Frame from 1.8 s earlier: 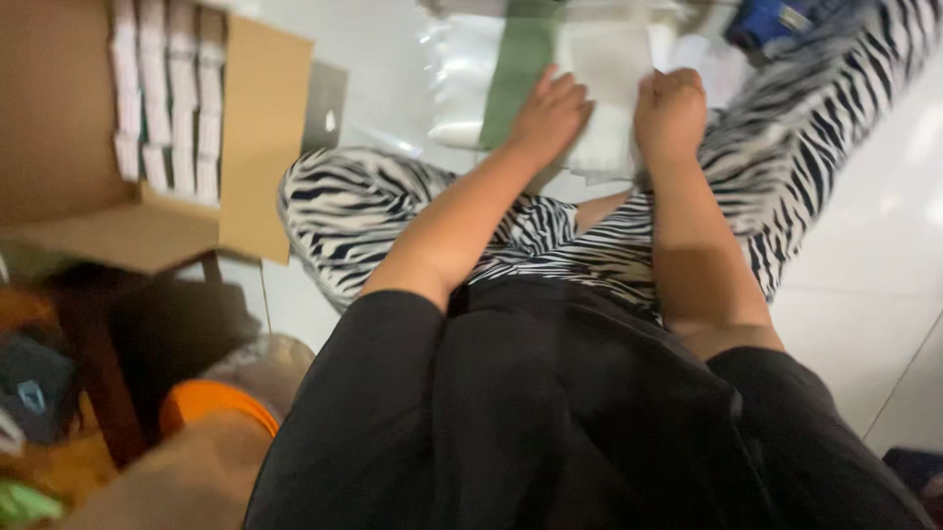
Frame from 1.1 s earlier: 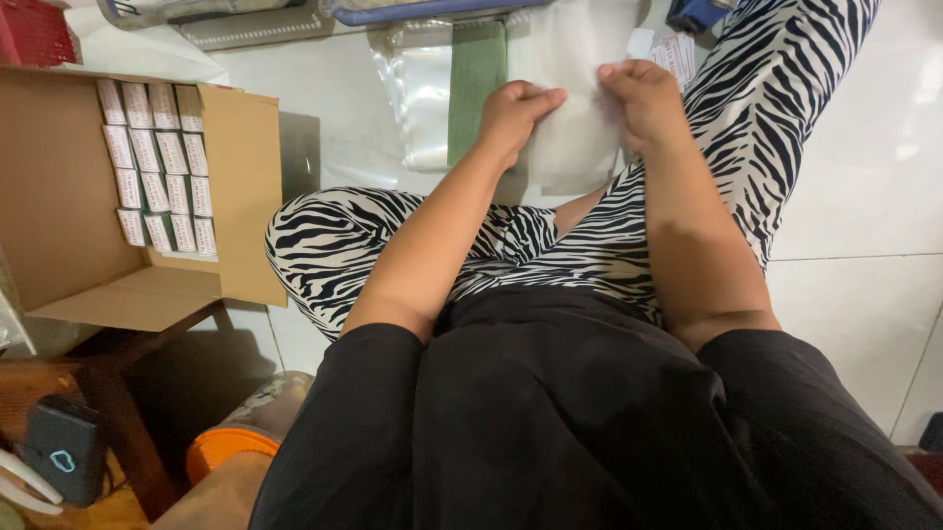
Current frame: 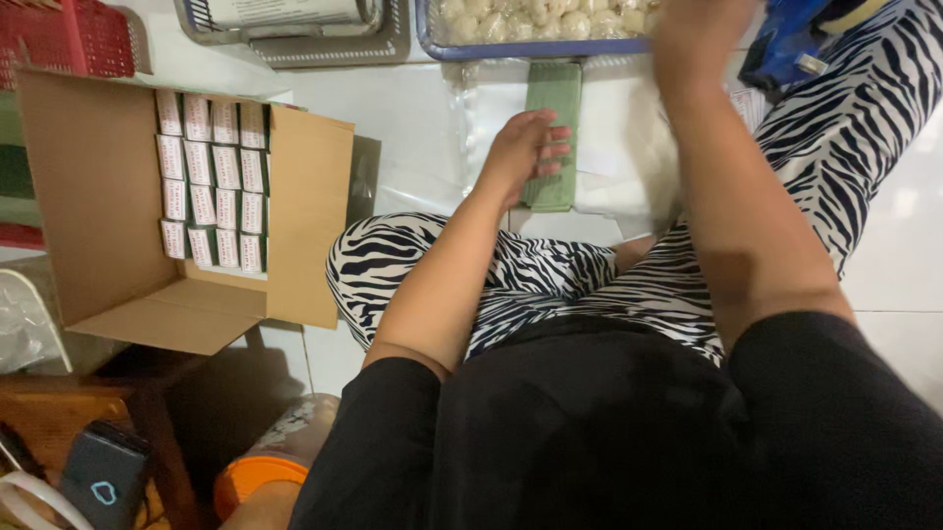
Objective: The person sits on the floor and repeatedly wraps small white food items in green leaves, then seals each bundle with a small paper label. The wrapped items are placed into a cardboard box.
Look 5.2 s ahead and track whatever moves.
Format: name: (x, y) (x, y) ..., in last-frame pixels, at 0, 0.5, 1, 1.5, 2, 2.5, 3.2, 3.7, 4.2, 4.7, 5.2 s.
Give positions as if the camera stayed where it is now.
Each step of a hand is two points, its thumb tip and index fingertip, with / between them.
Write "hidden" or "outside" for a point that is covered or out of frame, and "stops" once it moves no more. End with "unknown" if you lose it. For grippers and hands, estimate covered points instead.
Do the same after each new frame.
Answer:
translucent plastic wrapping sheet: (656, 140) (562, 41) (569, 150) (606, 172) (615, 181) (621, 169) (638, 191) (622, 199) (587, 198) (617, 170) (598, 116)
white sticky rice ball: hidden (527, 18) (576, 123) (593, 161) (612, 194) (635, 186) (646, 206) (643, 207) (629, 187) (618, 173) (597, 125)
green leaf wrapper: (553, 132) (553, 132) (553, 132) (553, 132) (553, 132) (553, 132) (553, 132) (553, 132) (553, 132) (547, 129) (580, 151)
left hand: (546, 117)/(555, 114) (503, 89)/(505, 79) (484, 118)/(525, 92) (571, 174)/(600, 103) (558, 159)/(628, 134) (616, 207)/(619, 160) (642, 225)/(639, 175) (635, 212)/(636, 183) (571, 169)/(600, 165) (524, 117)/(499, 112) (548, 143)/(555, 102)
right hand: outside outside (603, 108)/(587, 91) (650, 144)/(667, 108) (651, 197)/(656, 182) (673, 163)/(684, 159) (689, 184)/(722, 141) (655, 186)/(653, 174) (618, 239)/(621, 199) (625, 180)/(628, 162) (608, 142)/(616, 106)

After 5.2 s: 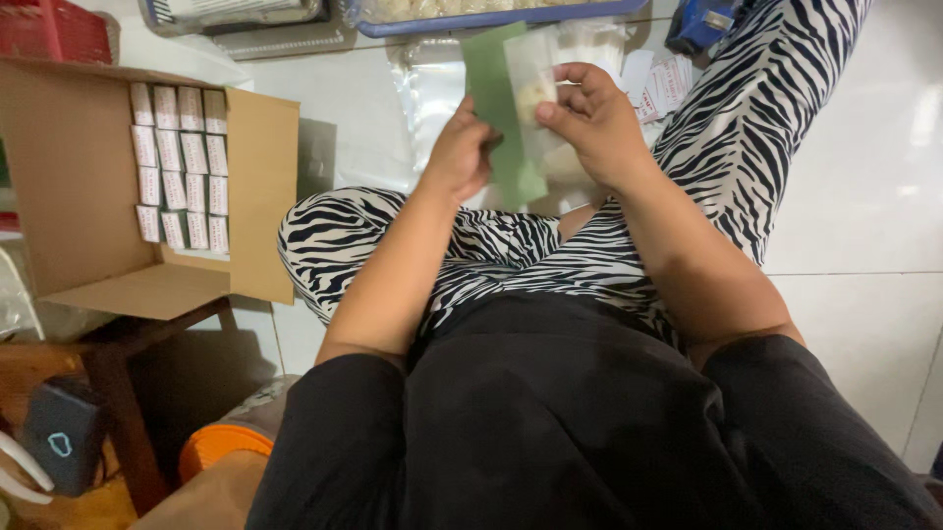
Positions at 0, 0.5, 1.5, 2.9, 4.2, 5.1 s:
translucent plastic wrapping sheet: (535, 91) (508, 91) (545, 124) hidden hidden hidden
white sticky rice ball: (535, 100) (515, 110) hidden hidden hidden hidden
green leaf wrapper: (504, 115) (501, 167) (510, 201) hidden (577, 133) (609, 141)
clear glossy plastic sheet: (430, 96) (430, 96) (430, 96) (430, 96) (433, 110) (542, 135)
left hand: (498, 124)/(503, 85) (515, 115)/(527, 101) (540, 146)/(549, 130) (514, 143)/(524, 131) (409, 94)/(397, 75) (540, 156)/(537, 122)
right hand: (545, 114)/(553, 82) (524, 128)/(529, 110) (536, 185)/(537, 155) (544, 191)/(532, 150) (577, 144)/(568, 130) (564, 136)/(557, 116)

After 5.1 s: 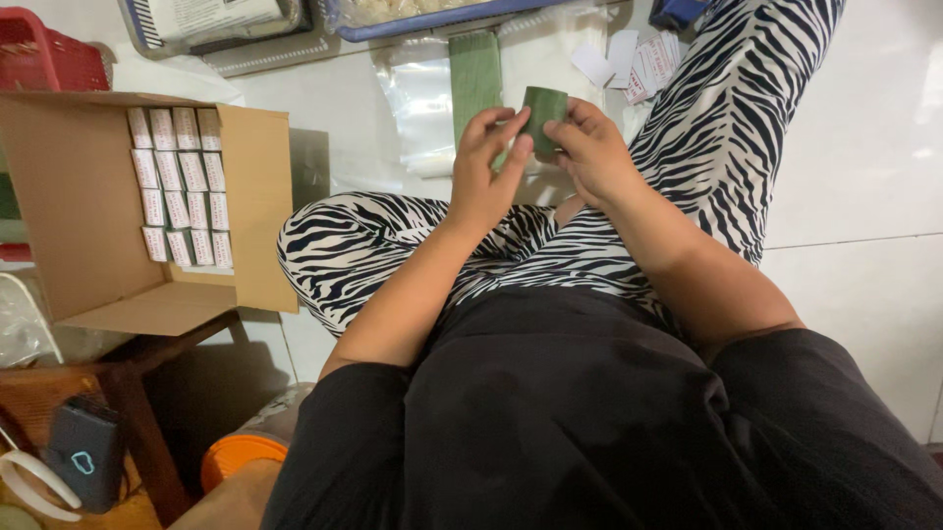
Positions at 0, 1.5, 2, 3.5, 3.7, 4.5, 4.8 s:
green leaf wrapper: (544, 119) (465, 125) (444, 116) (468, 111) stops
clear glossy plastic sheet: (526, 125) (480, 115) (463, 105) (478, 100) stops
white paper label with red print: hidden hidden hidden (559, 62) (567, 97) stops
white paper label: hidden hidden hidden (558, 62) (566, 97) stops
left hand: (528, 147)/(522, 112) (462, 129)/(452, 110) (443, 118)/(436, 99) (462, 117)/(448, 89) stops
right hand: (552, 125)/(544, 106) (583, 82)/(602, 50) (602, 70)/(607, 49) (573, 82)/(574, 82) (577, 107)/(578, 104) (568, 114)/(565, 83) (562, 109)/(568, 89)

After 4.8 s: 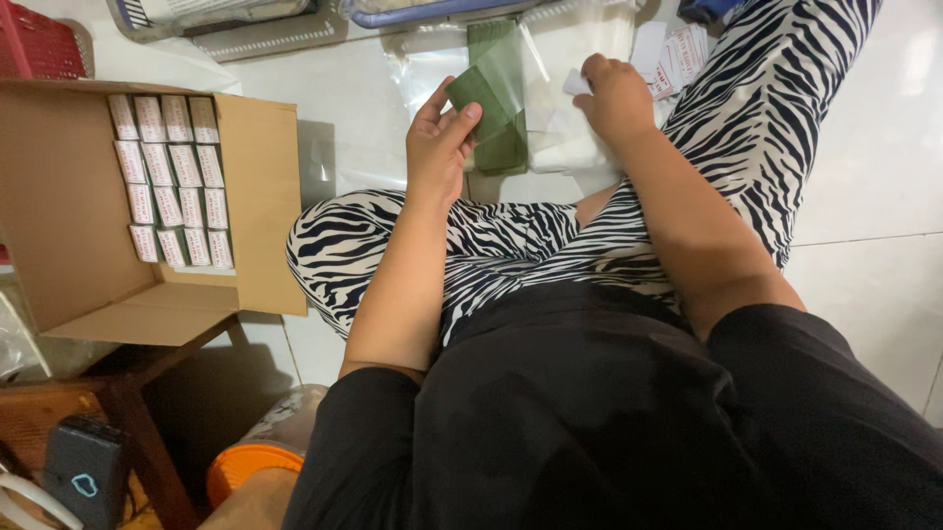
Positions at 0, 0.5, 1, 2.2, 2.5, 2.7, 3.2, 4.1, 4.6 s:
green leaf wrapper: (477, 103) (477, 103) (480, 103) (501, 112) (498, 115) (500, 114) (499, 113) (520, 135) (529, 148)
clear glossy plastic sheet: (495, 91) (495, 91) (497, 91) (514, 104) (510, 108) (512, 107) (510, 108) (519, 127) (529, 143)
white paper label with red print: (578, 84) (576, 89) hidden (522, 104) (507, 112) (509, 112) (503, 113) (521, 142) (531, 155)
left hand: (472, 110)/(455, 79) (475, 110)/(457, 80) (476, 110)/(458, 80) (502, 119)/(480, 79) (502, 119)/(475, 78) (505, 120)/(474, 78) (503, 119)/(472, 76) (525, 135)/(516, 115) (529, 143)/(521, 118)
right hand: (574, 99)/(581, 78) (568, 104)/(577, 92) (571, 102)/(585, 92) (539, 99)/(544, 99) (523, 111)/(529, 102) (525, 109)/(530, 104) (523, 112)/(526, 103) (564, 136)/(597, 49) (546, 157)/(548, 127)

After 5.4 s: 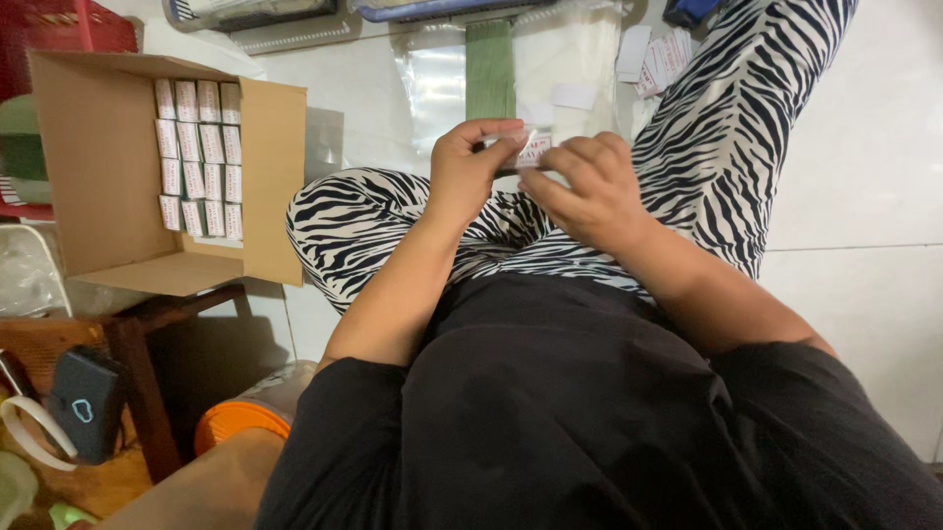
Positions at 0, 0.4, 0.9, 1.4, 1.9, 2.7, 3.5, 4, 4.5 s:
green leaf wrapper: (516, 153) (515, 155) (522, 144) (509, 128) (500, 124) (519, 124) (518, 129) (509, 111) (512, 123)
clear glossy plastic sheet: (519, 149) (515, 152) (522, 144) (509, 128) (500, 124) (519, 124) (518, 129) (509, 111) (512, 123)
left hand: (518, 138)/(518, 127) (510, 139)/(517, 130) (526, 165)/(518, 133) (507, 136)/(494, 100) (497, 133)/(484, 93) (515, 135)/(505, 110) (515, 141)/(502, 114) stops
right hand: (526, 184)/(529, 173) (534, 164)/(529, 137) (537, 156)/(532, 133) unknown

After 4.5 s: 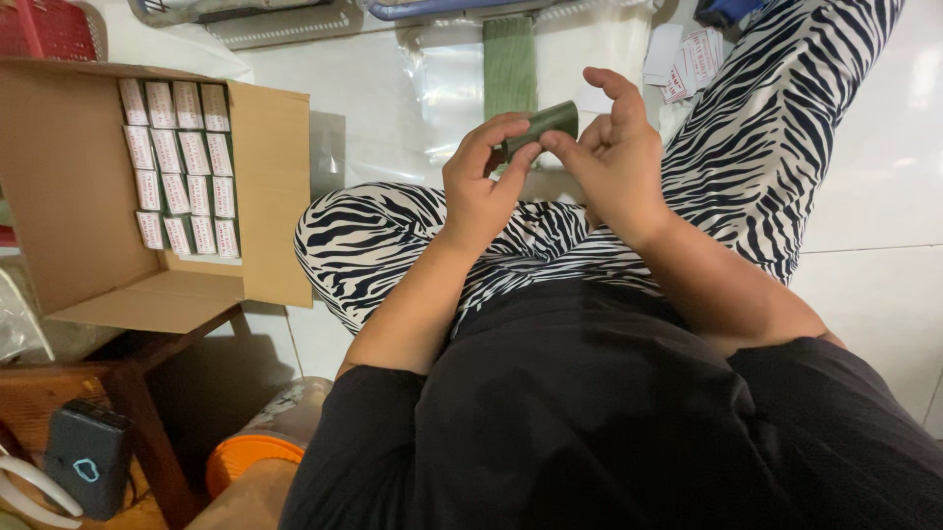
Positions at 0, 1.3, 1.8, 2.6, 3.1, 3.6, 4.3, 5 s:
green leaf wrapper: (539, 130) (524, 171) (307, 142) hidden hidden hidden hidden hidden
clear glossy plastic sheet: (539, 130) (524, 171) (307, 142) hidden hidden hidden hidden hidden
left hand: (533, 150)/(523, 124) (527, 210)/(509, 141) (330, 177)/(302, 131) (267, 253)/(257, 259) (265, 254)/(254, 257) (262, 269)/(261, 264) (264, 270)/(262, 265) (514, 114)/(504, 92)
right hand: (555, 141)/(591, 73) (545, 199)/(529, 135) (518, 177)/(501, 118) (511, 134)/(501, 87) (523, 136)/(514, 92) (525, 136)/(519, 93) (537, 135)/(536, 94) (602, 93)/(629, 88)

